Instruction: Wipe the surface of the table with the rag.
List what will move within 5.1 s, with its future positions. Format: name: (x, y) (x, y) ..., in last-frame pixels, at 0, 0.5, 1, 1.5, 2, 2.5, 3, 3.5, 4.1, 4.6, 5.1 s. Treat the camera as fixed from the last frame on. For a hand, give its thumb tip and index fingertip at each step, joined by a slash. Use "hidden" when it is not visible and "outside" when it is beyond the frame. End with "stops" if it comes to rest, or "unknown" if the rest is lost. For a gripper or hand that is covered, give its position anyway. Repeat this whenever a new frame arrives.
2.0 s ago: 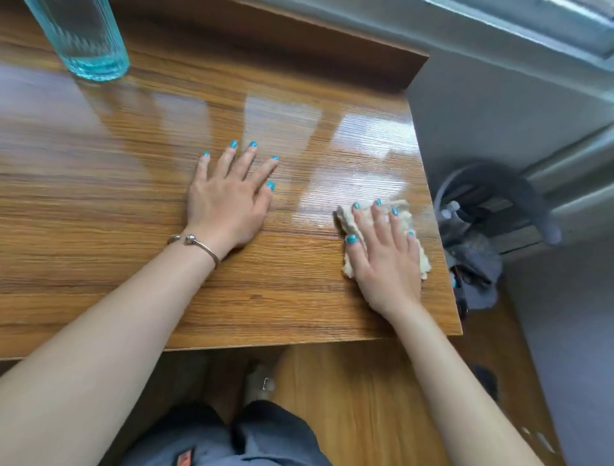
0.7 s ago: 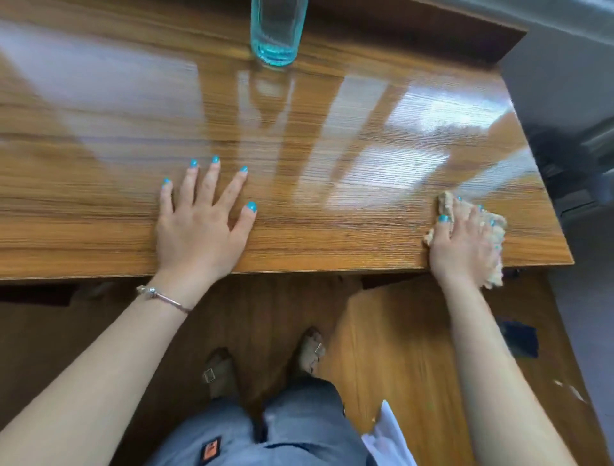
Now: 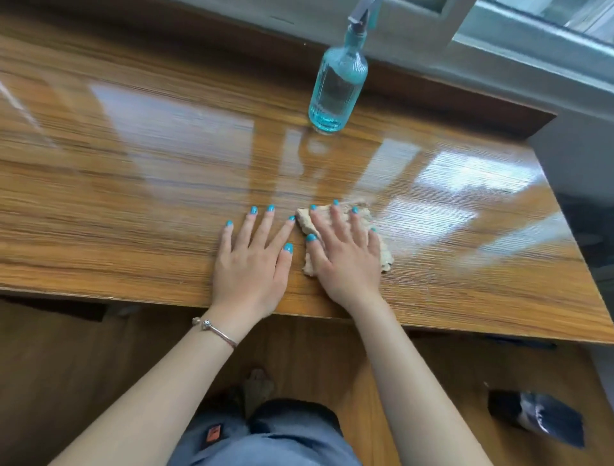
beige rag: (343, 238) (274, 253) (167, 251) (150, 249) (144, 246) outside outside outside outside (300, 347) (514, 270)
left hand: (287, 245)/(289, 214) (199, 242)/(212, 206) (72, 238)/(107, 210) (51, 225)/(89, 193) outside outside outside outside outside (286, 335)/(339, 266) (492, 257)/(534, 231)
right hand: (311, 239)/(312, 207) (240, 255)/(243, 221) (141, 247)/(157, 213) (112, 234)/(147, 204) (125, 227)/(153, 197) outside outside outside outside/(3, 198) (327, 361)/(368, 327) (535, 283)/(551, 252)

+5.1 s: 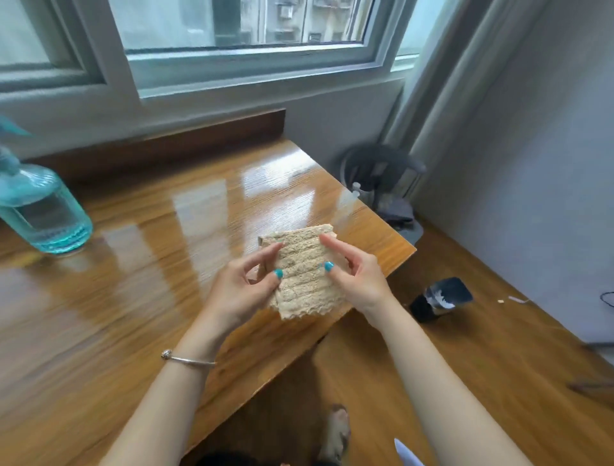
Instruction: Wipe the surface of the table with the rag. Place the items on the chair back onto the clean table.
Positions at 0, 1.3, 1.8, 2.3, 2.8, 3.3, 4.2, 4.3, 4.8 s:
beige rag: (303, 271) (276, 149) stops
teal spray bottle: (38, 204) (38, 204) (31, 192) (231, 135) (232, 125) (231, 133) stops
black tissue box: hidden hidden hidden (372, 222) (372, 222) (372, 222) (367, 231) (372, 227) (438, 155)
left hand: (281, 275)/(287, 239) (251, 148)/(230, 131) (79, 189)/outside (252, 146)/(220, 113) (257, 134)/(218, 105) (408, 187)/(395, 158) (384, 241)/(356, 224) (391, 239)/(363, 222) (461, 179)/(425, 153)
right hand: (325, 267)/(320, 236) (289, 149)/(278, 134) (239, 199)/(218, 168) (288, 175)/(283, 153) (341, 181)/(338, 154) (419, 210)/(410, 194) (378, 227)/(371, 216) (385, 224)/(379, 212) (449, 152)/(441, 139)

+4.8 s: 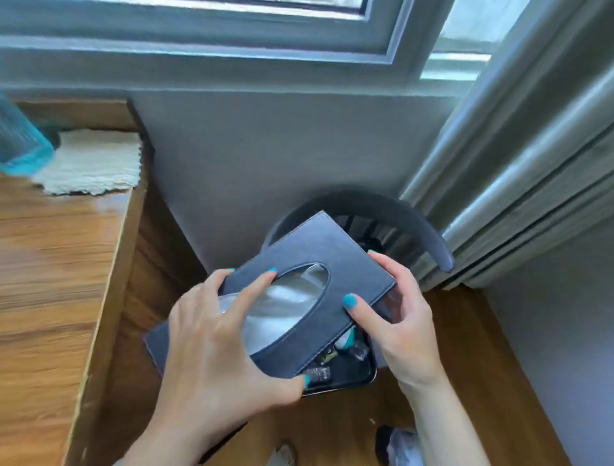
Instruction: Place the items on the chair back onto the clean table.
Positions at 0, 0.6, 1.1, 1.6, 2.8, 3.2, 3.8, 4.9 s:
black tissue box: (273, 303) outside outside outside stops
black tray with glasses, remote and kettle base: (336, 365) (336, 365) (336, 365) (336, 365) (305, 342) (304, 343) (305, 365) outside
left hand: (301, 393)/(278, 277) outside outside outside (287, 357)/(261, 322) (284, 350)/(253, 320) (280, 379)/(247, 349) outside
right hand: (342, 301)/(365, 257) outside outside (45, 297)/(57, 243) (348, 360)/(370, 326) (344, 357)/(360, 325) (354, 379)/(366, 340) outside/(440, 353)

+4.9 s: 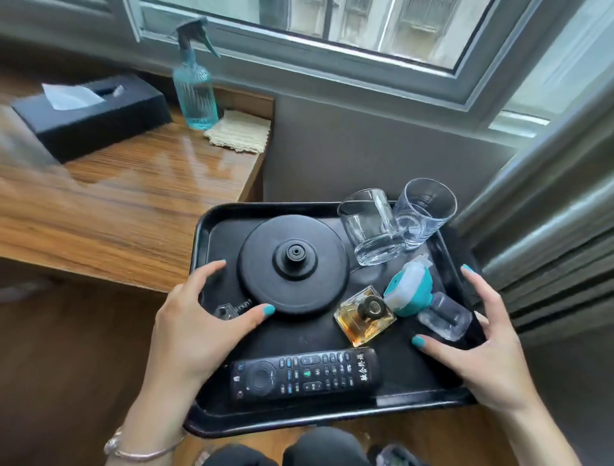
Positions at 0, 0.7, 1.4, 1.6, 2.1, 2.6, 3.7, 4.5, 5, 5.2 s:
black tray with glasses, remote and kettle base: (331, 312) (113, 250) outside outside outside outside outside outside outside hidden
left hand: (269, 314)/(229, 261) outside outside outside outside outside outside outside outside outside
right hand: (416, 347)/(451, 273) (138, 275)/(169, 197) outside outside outside outside outside outside outside outside

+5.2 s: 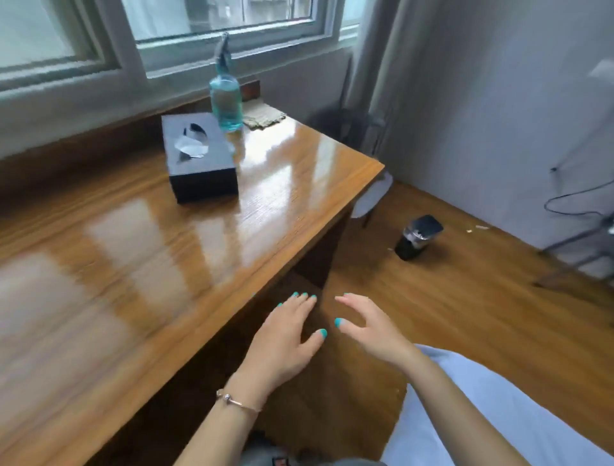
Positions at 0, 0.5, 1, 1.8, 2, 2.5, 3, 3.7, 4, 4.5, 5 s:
gray hair dryer bag: hidden (365, 167) (365, 167) (365, 167) (365, 167) (364, 164) (373, 177) (381, 140) (389, 96) (388, 56) (327, 116)
left hand: (326, 326)/(316, 288) (400, 297)/(385, 295) (408, 243)/(394, 241) (389, 190)/(385, 198) (377, 177)/(368, 182) (370, 165)/(354, 160) (376, 175)/(361, 173) (390, 141)/(368, 135) (396, 104)/(375, 88) (401, 63)/(370, 50) (340, 121)/(310, 120)
right hand: (337, 322)/(333, 298) (408, 304)/(414, 298) (428, 262)/(431, 260) (423, 192)/(424, 196) (410, 177)/(410, 179) (375, 166)/(377, 157) (383, 175)/(379, 166) (394, 145)/(384, 130) (398, 106)/(392, 83) (401, 61)/(380, 39) (350, 111)/(317, 88)

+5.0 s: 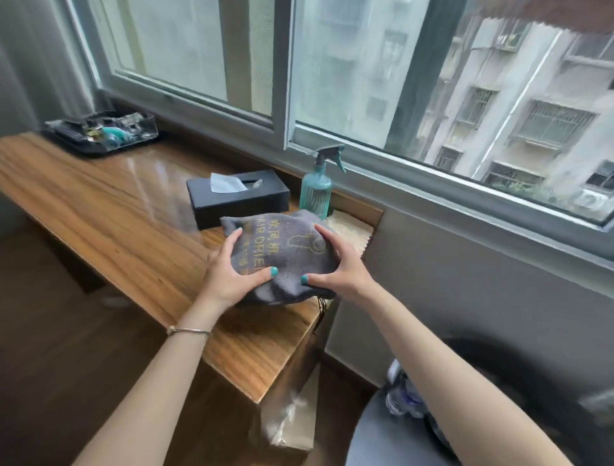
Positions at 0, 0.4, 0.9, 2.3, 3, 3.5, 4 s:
gray hair dryer bag: (280, 255) (253, 245) (255, 250) hidden hidden (256, 253) (256, 253)
water bottle with blue label: (403, 399) hidden hidden (417, 387) (432, 392) (459, 354) (275, 275)
water bottle with blue label: (399, 375) hidden hidden (435, 388) (456, 395) (494, 342) (313, 259)
left hand: (277, 273)/(242, 230) (251, 255)/(222, 227) (251, 263)/(220, 235) (434, 389)/(420, 360) (450, 389)/(447, 371) (502, 333)/(474, 307) (300, 225)/(277, 202)
right hand: (299, 280)/(311, 227) (271, 261)/(288, 223) (277, 273)/(296, 238) (440, 391)/(445, 371) (461, 393)/(461, 376) (521, 325)/(507, 300) (307, 220)/(318, 201)

